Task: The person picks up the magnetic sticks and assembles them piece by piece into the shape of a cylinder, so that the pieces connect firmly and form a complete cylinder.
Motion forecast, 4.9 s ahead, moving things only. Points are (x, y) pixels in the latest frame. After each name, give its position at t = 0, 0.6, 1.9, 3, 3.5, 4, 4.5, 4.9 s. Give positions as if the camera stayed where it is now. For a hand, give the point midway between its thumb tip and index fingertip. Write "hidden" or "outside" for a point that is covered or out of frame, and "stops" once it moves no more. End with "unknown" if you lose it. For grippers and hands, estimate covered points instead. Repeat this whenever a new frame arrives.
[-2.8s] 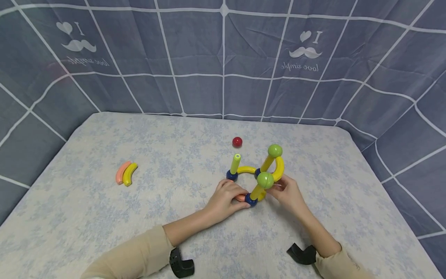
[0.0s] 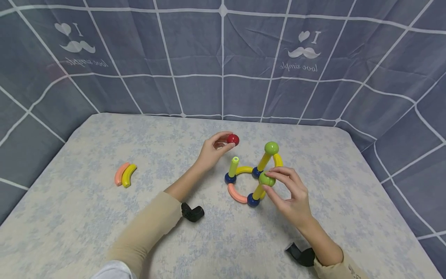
magnetic stick and ball frame: hidden (255, 176) (248, 176) stops
red magnetic ball: (233, 140) (236, 154) (230, 152) stops
pink curved magnetic stick: (120, 173) (120, 173) (120, 173) (120, 173) (120, 173) (118, 172) (117, 171) (111, 165)
left hand: (232, 140) (234, 156) (229, 153) (123, 155) (112, 169) (114, 170) (113, 171) (109, 165)

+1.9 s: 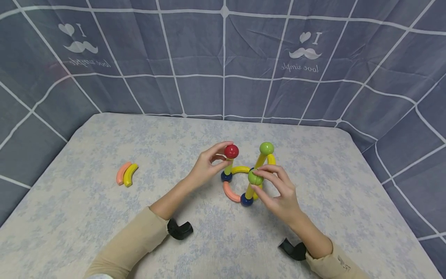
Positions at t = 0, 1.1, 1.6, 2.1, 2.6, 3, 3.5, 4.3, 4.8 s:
pink curved magnetic stick: (122, 172) (122, 172) (122, 172) (120, 171) (120, 170) (114, 164) (156, 161) (213, 174) (225, 179)
left hand: (230, 153) (125, 154) (114, 169) (116, 170) (115, 170) (111, 165) (154, 159) (213, 170) (228, 173)
right hand: (252, 180) (266, 152) stops

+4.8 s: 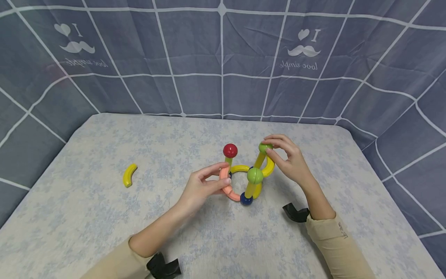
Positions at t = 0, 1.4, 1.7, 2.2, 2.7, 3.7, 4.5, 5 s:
red magnetic ball: (230, 150) (230, 150) (230, 150) (228, 150) (229, 151) (229, 151) (221, 162) (224, 175)
pink curved magnetic stick: (224, 179) (234, 171) (233, 170) (233, 170) (234, 171) (235, 171) (238, 178) (246, 180)
left hand: (227, 172) (232, 163) (229, 162) (229, 163) (230, 164) (221, 151) (220, 169) (223, 180)
right hand: (263, 148) (251, 178) (247, 159) (227, 151) (228, 152) (266, 145) (249, 141) (235, 139)

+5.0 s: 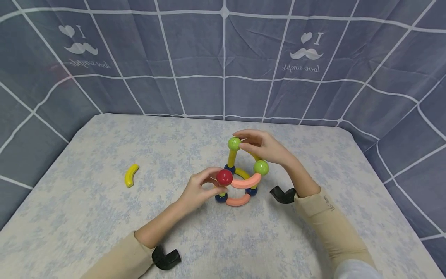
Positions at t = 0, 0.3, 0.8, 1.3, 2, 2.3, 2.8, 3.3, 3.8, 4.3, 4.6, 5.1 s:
yellow curved magnetic stick: (130, 174) (130, 174) (130, 174) (130, 174) (131, 174) (132, 173) (158, 163) (193, 159) (209, 162) (215, 163) stops
left hand: (224, 182) (224, 179) (226, 182) (196, 167) (128, 167) (132, 167) (159, 156) (196, 152) (210, 155) (214, 155) stops
right hand: (236, 141) (252, 147) (257, 165) (257, 164) (257, 164) (257, 163) (257, 163) (248, 157) (224, 181) (224, 183) (226, 178) (229, 146)

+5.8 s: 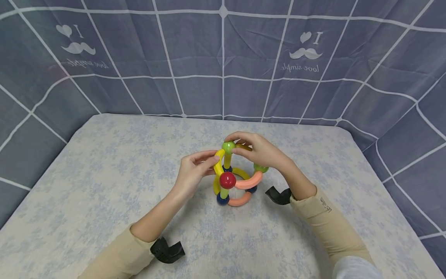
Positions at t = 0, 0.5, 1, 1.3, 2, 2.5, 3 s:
left hand: (216, 154) (218, 153) (219, 159) (221, 161) (220, 160) (220, 184) unknown
right hand: (227, 148) (229, 147) (240, 142) (241, 146) (242, 145) (250, 161) unknown

